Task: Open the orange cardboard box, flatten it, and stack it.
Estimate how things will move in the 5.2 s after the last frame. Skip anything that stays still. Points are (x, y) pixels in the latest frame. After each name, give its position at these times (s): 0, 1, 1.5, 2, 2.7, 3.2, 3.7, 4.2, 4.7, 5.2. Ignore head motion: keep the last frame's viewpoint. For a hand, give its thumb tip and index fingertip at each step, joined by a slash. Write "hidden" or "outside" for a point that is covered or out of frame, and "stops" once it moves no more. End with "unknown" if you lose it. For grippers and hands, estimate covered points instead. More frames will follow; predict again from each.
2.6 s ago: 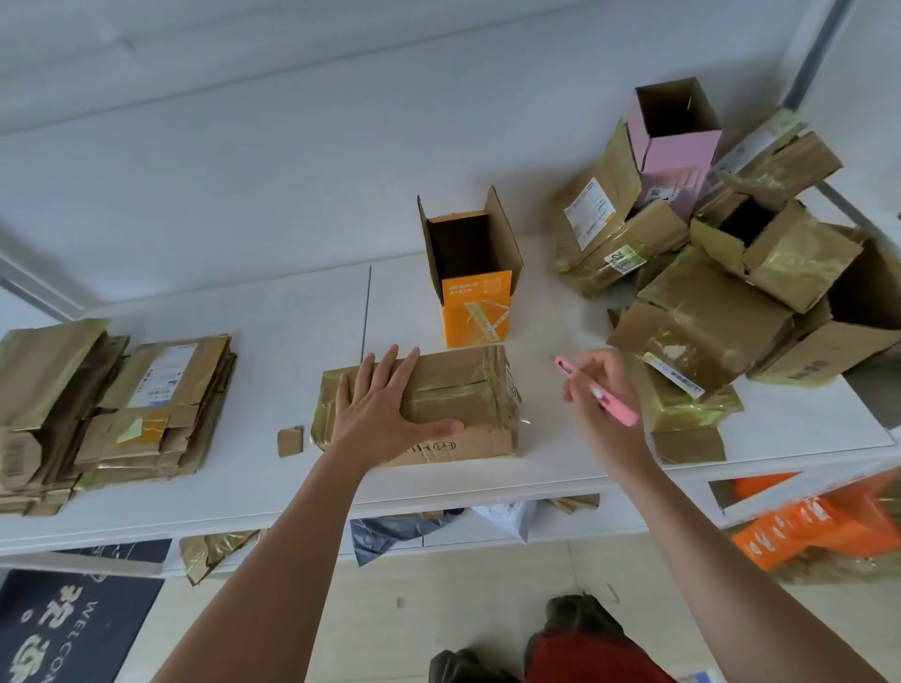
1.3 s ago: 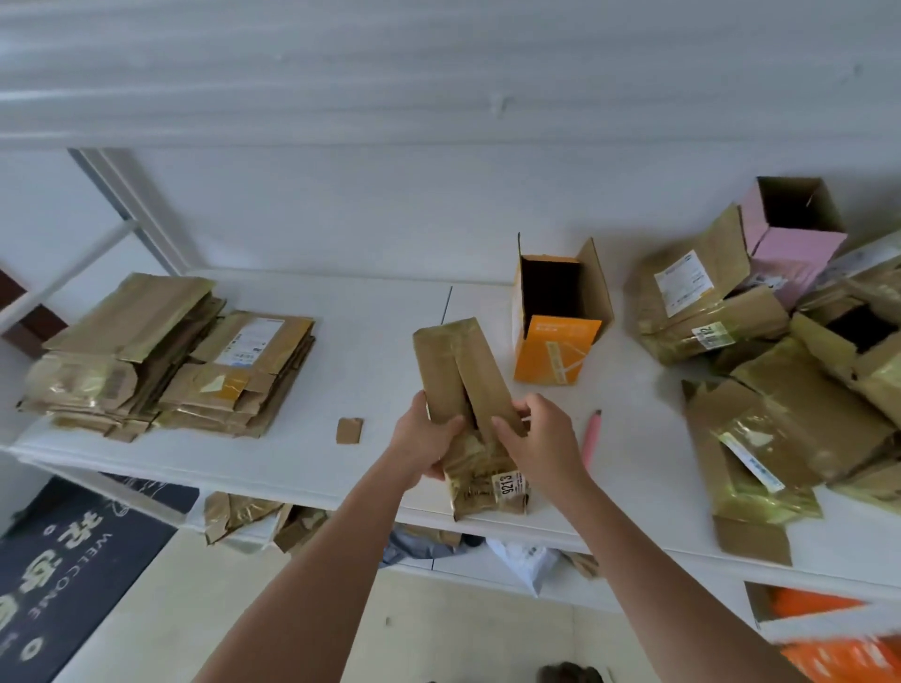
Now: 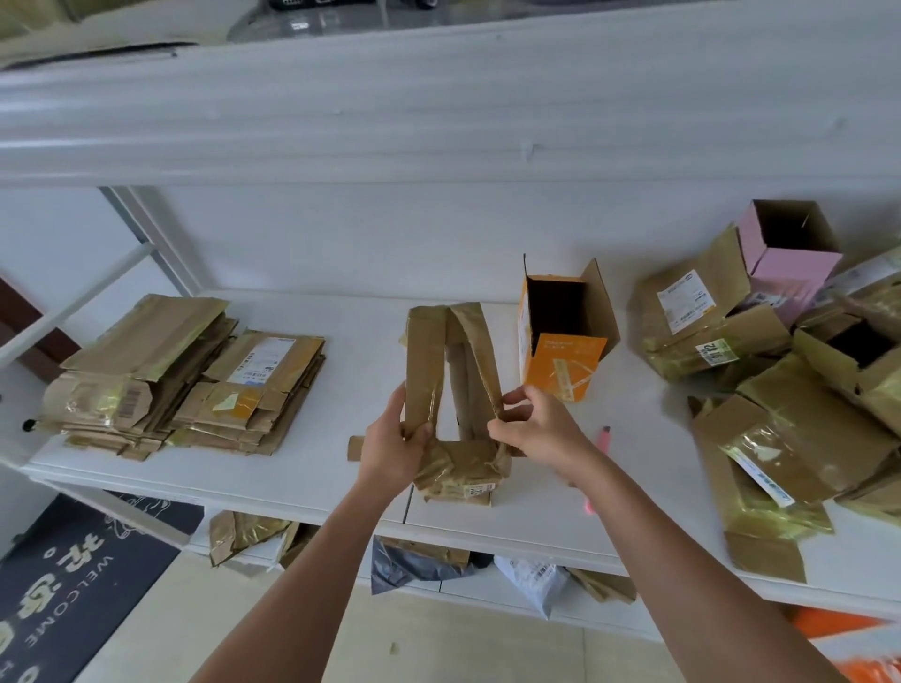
brown HUYO cardboard box: (453, 401) (461, 420) (467, 434) (478, 432) (473, 443) (464, 443) (469, 401) (427, 408) (420, 461) (430, 480)
left hand: (427, 421)/(413, 375) (450, 408)/(435, 353) (436, 415)/(423, 363) (459, 427)/(422, 360) (431, 402)/(437, 429) (411, 396)/(420, 412) (410, 348)/(376, 310) (389, 424)/(310, 383) (315, 507)/(323, 452) (333, 508)/(326, 502)
right hand: (483, 426)/(497, 401) (483, 392)/(484, 337) (517, 408)/(496, 353) (530, 390)/(512, 337) (508, 407)/(513, 350) (493, 377)/(495, 334) (545, 341)/(553, 382) (521, 365)/(520, 404) (522, 471)/(488, 457) (491, 471)/(494, 470)

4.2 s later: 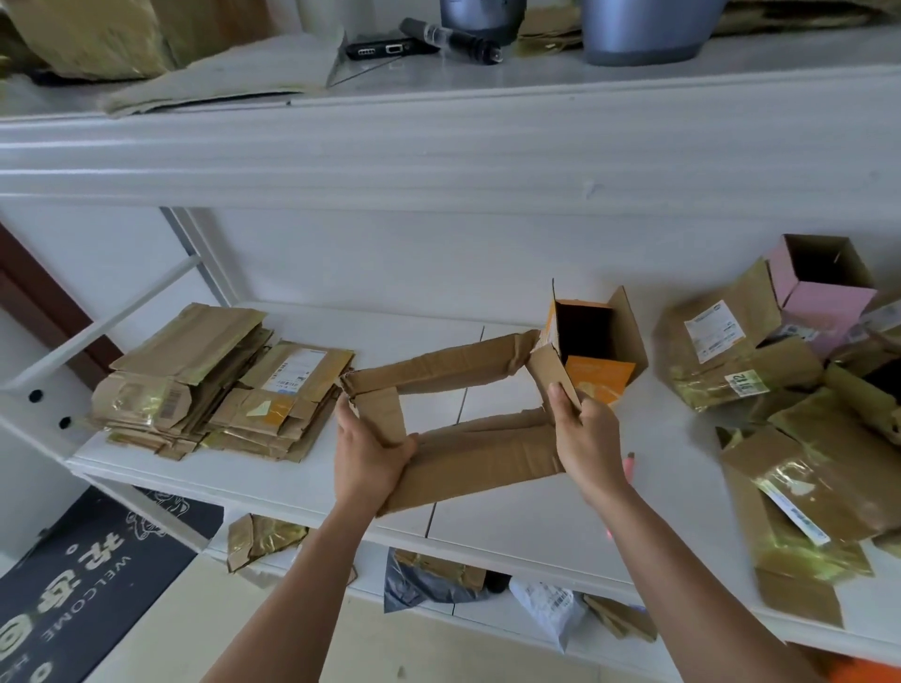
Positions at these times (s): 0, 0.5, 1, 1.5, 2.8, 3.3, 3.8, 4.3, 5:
brown HUYO cardboard box: (458, 423) (442, 472) (444, 488) (441, 482) (324, 374) (50, 359) (85, 352) (108, 363) (230, 329)
left hand: (419, 437)/(346, 393) (344, 514)/(352, 462) (358, 518)/(351, 512) (401, 491)/(377, 463) (260, 427)/(260, 430) (118, 435)/(119, 440) (124, 385)/(92, 369) (149, 391)/(149, 373) (158, 375)/(153, 350)
right hand: (552, 385)/(550, 423) (547, 491)/(513, 475) (515, 490)/(517, 489) (488, 485)/(521, 453) (404, 397)/(457, 356) (215, 372)/(237, 332) (209, 362)/(234, 341) (184, 362)/(208, 338) (205, 364)/(225, 336)

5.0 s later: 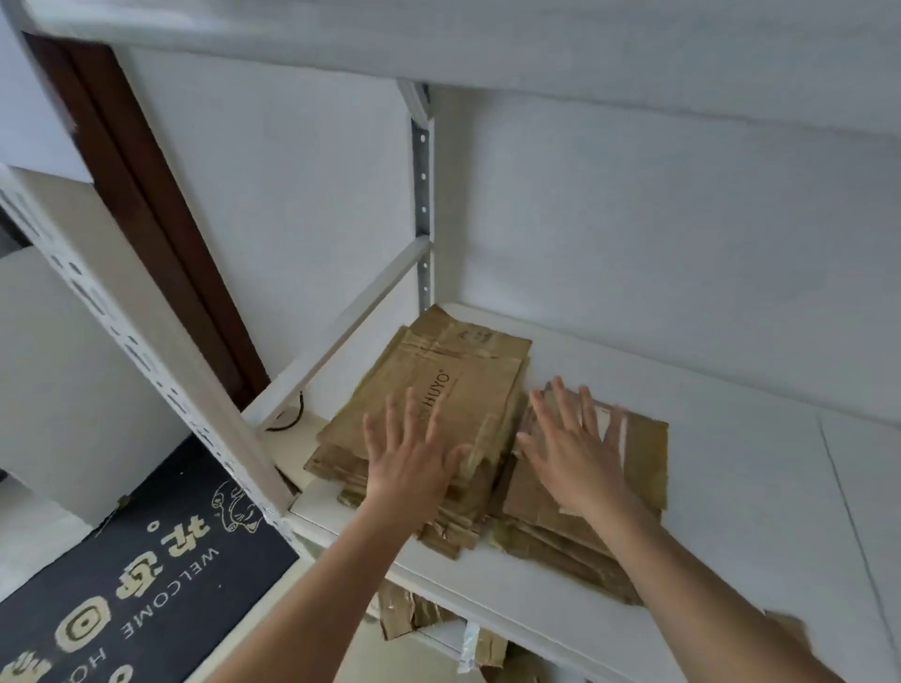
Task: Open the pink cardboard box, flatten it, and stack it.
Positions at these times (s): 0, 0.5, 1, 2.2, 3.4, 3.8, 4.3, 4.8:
left hand: (466, 439)/(440, 389) outside/(899, 538) outside outside outside outside outside outside
right hand: (519, 428)/(533, 383) outside outside outside outside outside outside outside

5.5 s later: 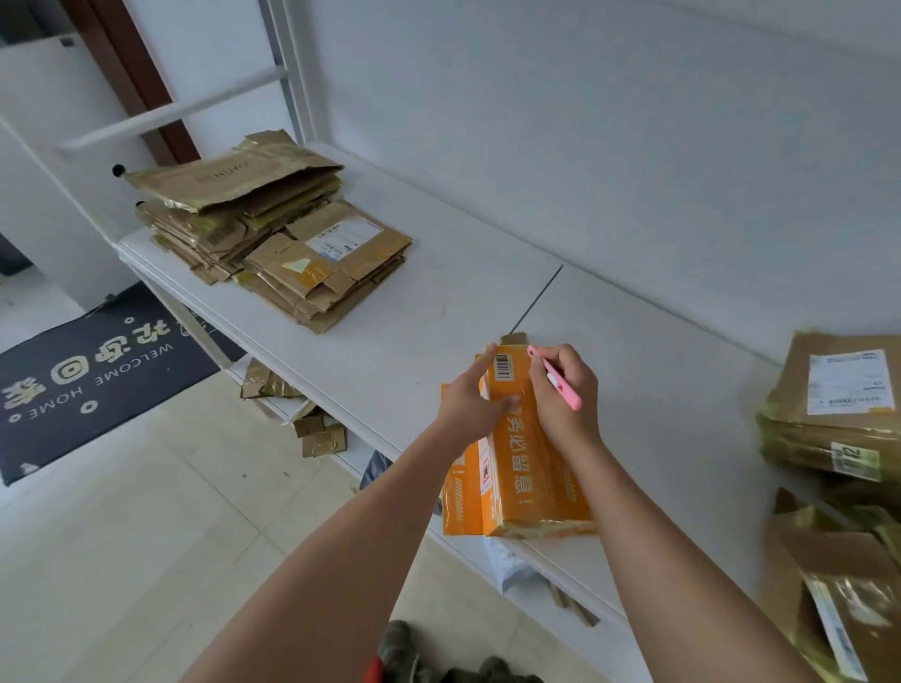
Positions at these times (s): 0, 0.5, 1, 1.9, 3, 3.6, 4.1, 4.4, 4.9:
pink utility knife: (556, 379) (568, 414) (595, 546) (727, 647) (735, 518) (741, 559) (715, 541) (703, 536) (701, 536)
orange cardboard box: (514, 448) (519, 447) (519, 448) (533, 454) (546, 460) (541, 460) stops
left hand: (512, 392)/(489, 342) (513, 392)/(488, 342) (513, 395)/(489, 343) (521, 406)/(559, 360) (604, 474)/(543, 398) (582, 495)/(550, 387) stops
right hand: (537, 356)/(535, 359) (540, 390)/(542, 401) (556, 501)/(558, 517) (665, 578)/(681, 587) (710, 474)/(703, 475) (703, 512)/(697, 507) (685, 491)/(682, 489) (675, 492)/(671, 489) (673, 493)/(672, 490)

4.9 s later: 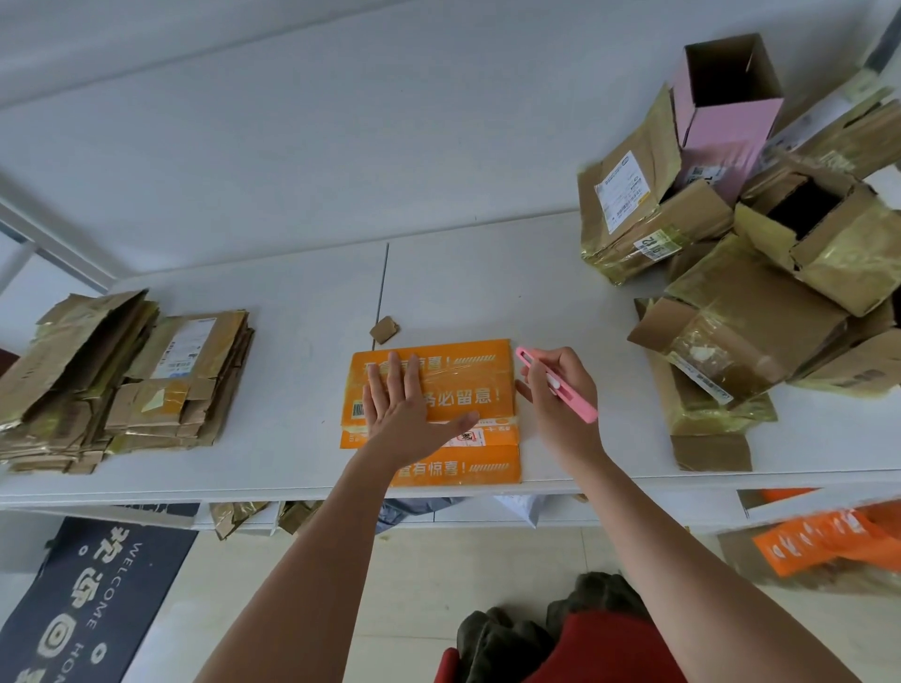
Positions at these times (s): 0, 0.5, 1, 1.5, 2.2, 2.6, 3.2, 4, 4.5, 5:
pink utility knife: (558, 384) (556, 387) (561, 402) (572, 444) (527, 361) (554, 394) (575, 402) (561, 366) (576, 409) (615, 402)
orange cardboard box: (432, 413) (432, 413) (430, 415) (430, 417) (432, 429) (472, 428) (443, 403) stops
left hand: (479, 416)/(411, 352) (479, 416)/(410, 352) (478, 418)/(410, 354) (479, 418)/(409, 353) (438, 391)/(326, 396) (470, 397)/(447, 352) (426, 367)/(429, 336) (464, 384)/(427, 333) stops
right hand: (533, 366)/(530, 364) (532, 365)/(530, 365) (534, 378)/(533, 384) (541, 415)/(543, 426) (508, 341)/(510, 346) (532, 365)/(530, 373) (548, 371)/(543, 370) (535, 345)/(536, 351) (544, 388)/(547, 396) (582, 379)/(588, 373)

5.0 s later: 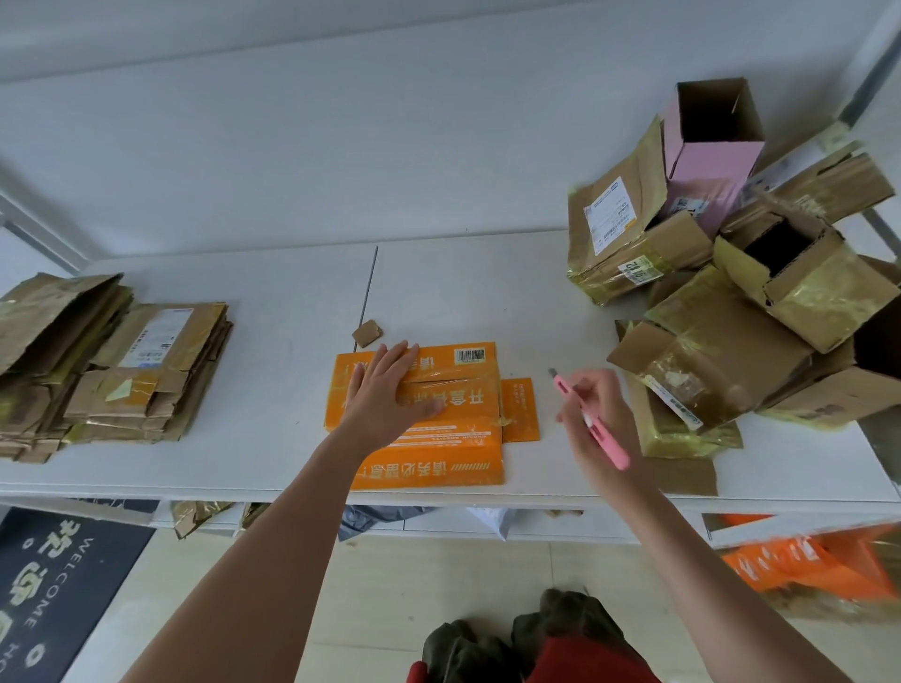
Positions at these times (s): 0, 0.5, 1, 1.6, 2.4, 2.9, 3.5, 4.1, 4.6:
pink utility knife: (591, 421) (499, 437) stops
orange cardboard box: (422, 415) (416, 423) (358, 436) (361, 439) (362, 435) (354, 435) (332, 375) (384, 383) (369, 396)
left hand: (442, 395)/(415, 340) (430, 402)/(380, 337) (334, 411)/(316, 436) (330, 418)/(320, 432) (328, 398)/(323, 415) (307, 439)/(311, 428) (284, 417)/(198, 401) (321, 395)/(285, 362) (254, 444)/(267, 411)
right hand: (560, 396)/(566, 390) (489, 353)/(474, 319) (351, 428)/(384, 383) (367, 400)/(390, 405) (390, 424)/(410, 370) (408, 402)/(413, 371) (364, 343)/(317, 312) (415, 368)/(475, 306) (456, 409)/(419, 379)

